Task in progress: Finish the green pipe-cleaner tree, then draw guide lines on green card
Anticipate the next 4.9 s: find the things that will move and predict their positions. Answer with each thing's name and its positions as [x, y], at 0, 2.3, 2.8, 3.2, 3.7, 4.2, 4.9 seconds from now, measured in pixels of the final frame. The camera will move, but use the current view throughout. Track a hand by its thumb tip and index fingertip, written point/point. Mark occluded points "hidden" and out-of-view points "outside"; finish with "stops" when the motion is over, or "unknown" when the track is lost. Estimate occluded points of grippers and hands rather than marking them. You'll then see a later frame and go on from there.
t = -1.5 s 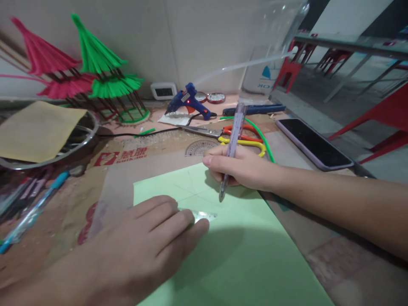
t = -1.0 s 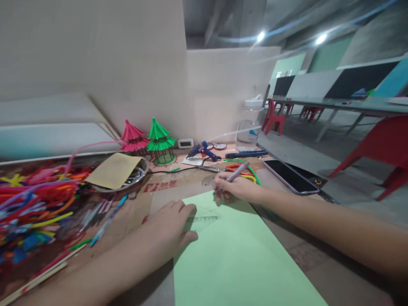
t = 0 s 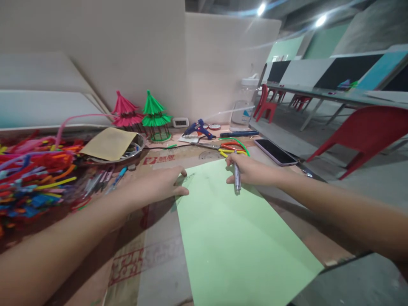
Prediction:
light green card sheet: [236, 234] [237, 157] [206, 152] [254, 194] [248, 208] [258, 207] [253, 203]
purple pen: [237, 176] [280, 90] [314, 78] [244, 136] [219, 163] [221, 174] [213, 159]
clear triangular ruler: [186, 179] hidden hidden hidden hidden [171, 173] [171, 173]
right hand: [227, 182]/[228, 168] [257, 92]/[273, 83] [257, 83]/[281, 77] [226, 137]/[234, 129] [220, 159]/[217, 156] [221, 167]/[216, 168] [211, 159]/[213, 152]

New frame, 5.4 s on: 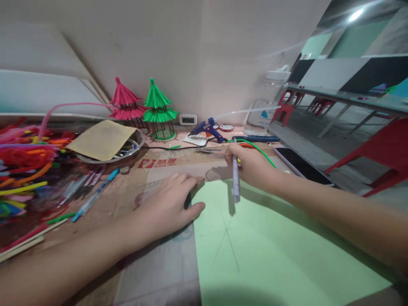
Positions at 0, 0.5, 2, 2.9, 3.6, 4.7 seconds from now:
purple pen: [235, 177] [242, 203] [238, 231] [239, 225] stops
clear protractor: [219, 172] [216, 189] [208, 207] [205, 206] stops
left hand: [203, 203]/[203, 183] [206, 203]/[204, 186] [189, 189]/[193, 173] [193, 222]/[201, 218] stops
right hand: [232, 169]/[231, 165] [230, 194]/[237, 196] [225, 210]/[217, 208] [222, 211]/[226, 213] [225, 211]/[226, 215] [227, 212]/[225, 216]

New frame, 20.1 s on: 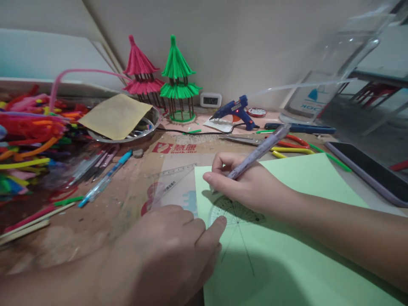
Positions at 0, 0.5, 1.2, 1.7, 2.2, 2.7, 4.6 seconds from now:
purple pen: [254, 157] [263, 143] [270, 138] [268, 138] stops
clear triangular ruler: [168, 183] [168, 183] [168, 183] [168, 183] [168, 183] [175, 175] [238, 235]
clear protractor: [236, 213] [235, 218] [235, 224] [234, 226] [125, 116] hidden hidden
left hand: [207, 246]/[216, 240] [224, 233]/[227, 208] [227, 242]/[234, 205] [227, 252]/[228, 208] [117, 109]/[125, 103] [175, 189]/[176, 173] [201, 257]/[235, 236]
right hand: [202, 177]/[219, 183] [218, 140]/[228, 159] [227, 132]/[238, 150] [227, 133]/[235, 149] [224, 134]/[233, 153] [225, 134]/[234, 150] [223, 137]/[233, 153]

